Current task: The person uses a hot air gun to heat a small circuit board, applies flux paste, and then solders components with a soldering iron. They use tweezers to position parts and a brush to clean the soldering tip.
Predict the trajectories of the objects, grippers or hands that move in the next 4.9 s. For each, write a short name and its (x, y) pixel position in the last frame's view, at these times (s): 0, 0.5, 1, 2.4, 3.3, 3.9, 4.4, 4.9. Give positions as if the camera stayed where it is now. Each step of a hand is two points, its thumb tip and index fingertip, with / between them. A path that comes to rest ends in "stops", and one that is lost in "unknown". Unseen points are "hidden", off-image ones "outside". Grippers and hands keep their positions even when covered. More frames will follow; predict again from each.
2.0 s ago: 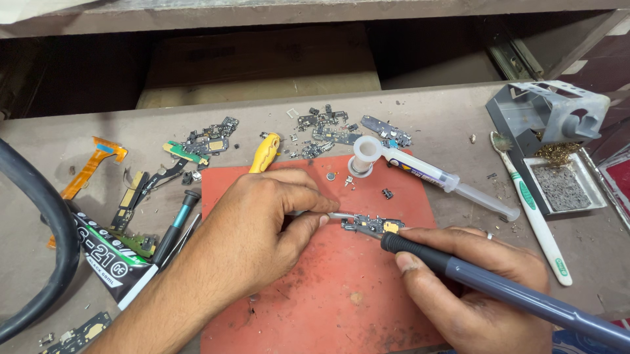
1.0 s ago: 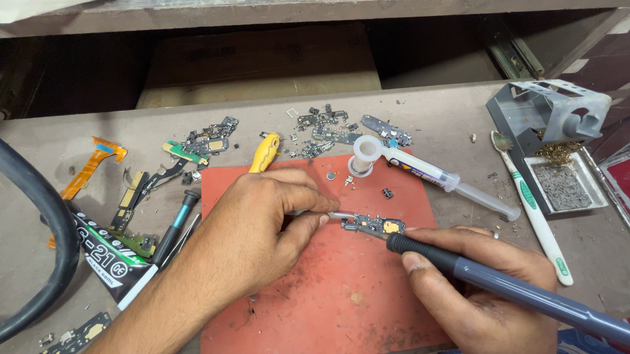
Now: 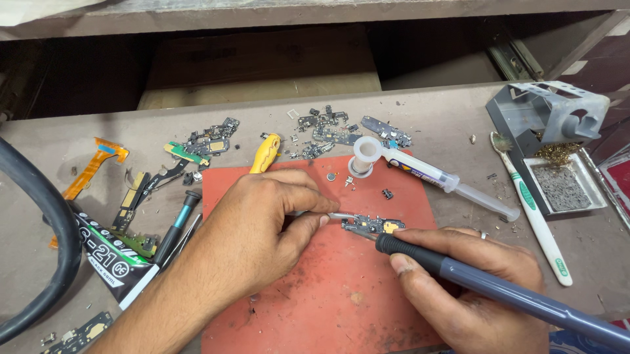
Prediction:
blue soldering iron with black grip: (474, 279) (475, 278) (477, 277) (480, 278) (486, 279) (491, 278) (533, 263) (511, 274)
right hand: (401, 265)/(399, 234) (405, 263)/(403, 232) (404, 262)/(401, 231) (409, 263)/(406, 234) (412, 263)/(411, 237) (418, 260)/(415, 237) (467, 245)/(454, 223) (442, 260)/(436, 236)

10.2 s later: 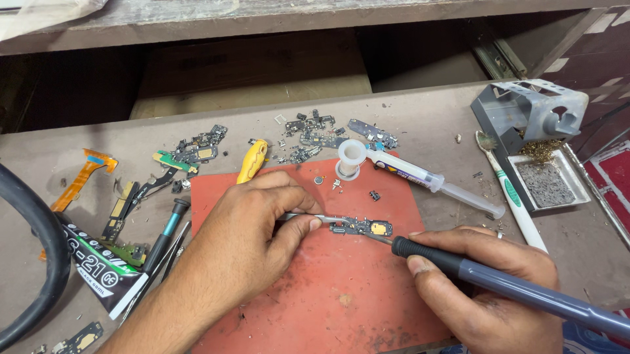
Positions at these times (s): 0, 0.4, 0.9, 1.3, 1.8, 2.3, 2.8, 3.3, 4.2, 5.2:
right hand: (421, 267)/(414, 240) (423, 267)/(416, 241) (421, 265)/(415, 238) (425, 264)/(420, 239) (419, 265)/(416, 238) (420, 264)/(417, 239) (422, 256)/(424, 231) stops

